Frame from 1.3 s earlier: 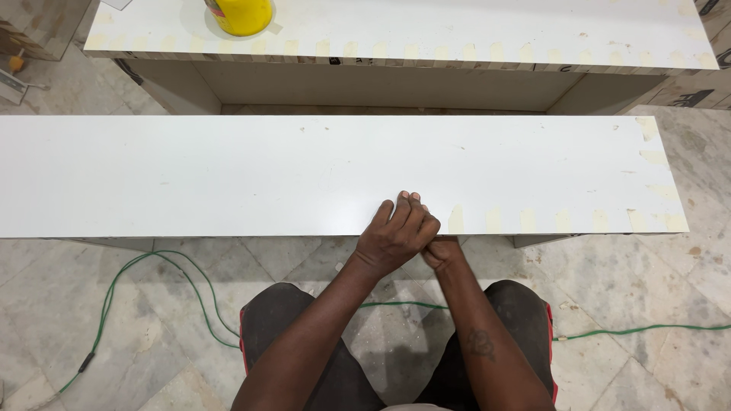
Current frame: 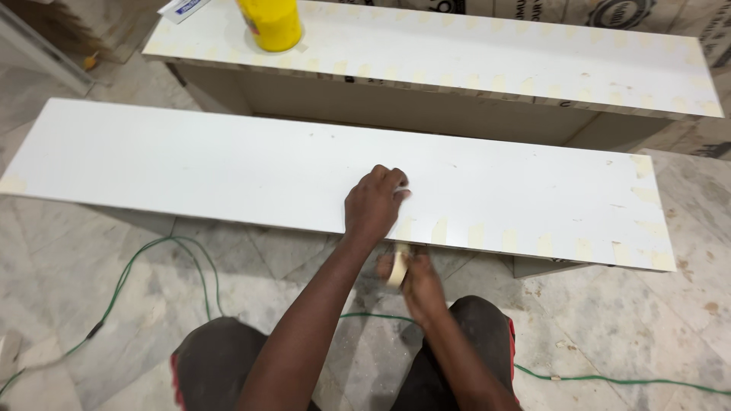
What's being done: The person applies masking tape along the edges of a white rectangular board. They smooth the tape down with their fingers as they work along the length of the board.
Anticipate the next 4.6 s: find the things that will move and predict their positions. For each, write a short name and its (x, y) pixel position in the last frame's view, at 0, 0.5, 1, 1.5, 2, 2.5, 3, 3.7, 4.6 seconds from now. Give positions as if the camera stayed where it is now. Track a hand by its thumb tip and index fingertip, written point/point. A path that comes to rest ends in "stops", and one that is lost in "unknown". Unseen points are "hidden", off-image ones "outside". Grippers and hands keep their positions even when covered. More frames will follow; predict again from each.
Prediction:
roll of masking tape: (397, 269) (356, 270) (365, 262) (367, 259) (367, 264) hidden hidden (385, 242) (336, 252)
left hand: (408, 194)/(403, 183) (368, 259)/(362, 248) (380, 211)/(371, 211) (378, 210)/(374, 199) (379, 200)/(380, 176) (372, 222)/(378, 205) (381, 209)/(377, 214) (356, 241)/(373, 206) (346, 221)/(340, 220)
right hand: (405, 248)/(395, 241) (357, 275)/(371, 244) (372, 247)/(388, 240) (374, 247)/(384, 238) (374, 250)/(367, 252) (386, 234)/(381, 232) (396, 211)/(389, 209) (404, 218)/(391, 205) (332, 251)/(368, 231)

